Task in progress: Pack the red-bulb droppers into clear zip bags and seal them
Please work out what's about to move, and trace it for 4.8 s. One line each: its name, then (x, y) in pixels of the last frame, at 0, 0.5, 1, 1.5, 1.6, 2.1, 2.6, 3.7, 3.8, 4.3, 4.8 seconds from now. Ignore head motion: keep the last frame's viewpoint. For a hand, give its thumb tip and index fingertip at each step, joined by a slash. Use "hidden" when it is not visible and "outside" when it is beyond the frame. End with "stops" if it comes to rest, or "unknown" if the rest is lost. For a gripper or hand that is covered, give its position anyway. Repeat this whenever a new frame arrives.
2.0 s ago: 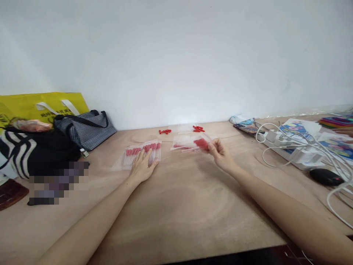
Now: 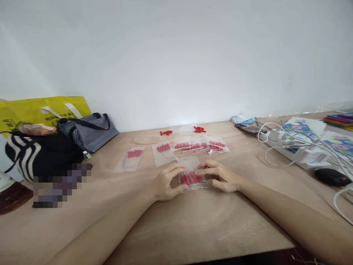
clear zip bag of red droppers: (190, 174) (189, 167) (187, 172) (177, 166) (177, 166) (179, 163) (179, 162) stops
clear zip bag of red droppers: (164, 152) (164, 152) (155, 153) (151, 152) stops
left hand: (187, 186)/(189, 172) (184, 175)/(184, 177) (159, 166)/(159, 163) (178, 176)/(179, 167) (175, 175)/(177, 166) (170, 175)/(170, 175) (170, 173)/(172, 172) (175, 170)/(176, 171) (179, 170)/(181, 170) (184, 172)/(185, 172) (175, 171)/(176, 170)
right hand: (208, 185)/(195, 177) (201, 175)/(193, 174) (203, 179)/(195, 180) (181, 174)/(179, 171) (180, 176)/(180, 171) (188, 172)/(187, 163) (193, 168)/(194, 170) (191, 167)/(195, 170) (190, 168)/(194, 171) (187, 170)/(190, 172) (190, 167)/(192, 170)

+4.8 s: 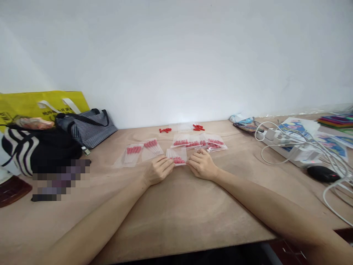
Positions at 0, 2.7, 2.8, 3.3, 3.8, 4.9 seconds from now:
clear zip bag of red droppers: (176, 157) (164, 143) stops
clear zip bag of red droppers: (151, 148) hidden (151, 146) (148, 138) (177, 138) (183, 160)
right hand: (188, 163)/(190, 166) (188, 171)/(184, 170) (188, 171)/(184, 170) (188, 170)/(184, 170) (187, 151)/(189, 137) (197, 169)/(196, 170)

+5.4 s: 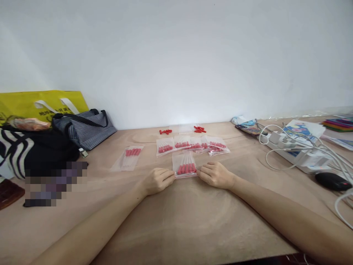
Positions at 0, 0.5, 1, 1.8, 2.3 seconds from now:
left hand: (175, 178)/(176, 178) (181, 176)/(183, 175) (187, 175)/(189, 175) stops
right hand: (199, 174)/(202, 177) (196, 173)/(199, 175) (193, 173)/(196, 175) (192, 171)/(193, 172) (190, 172)/(192, 173)

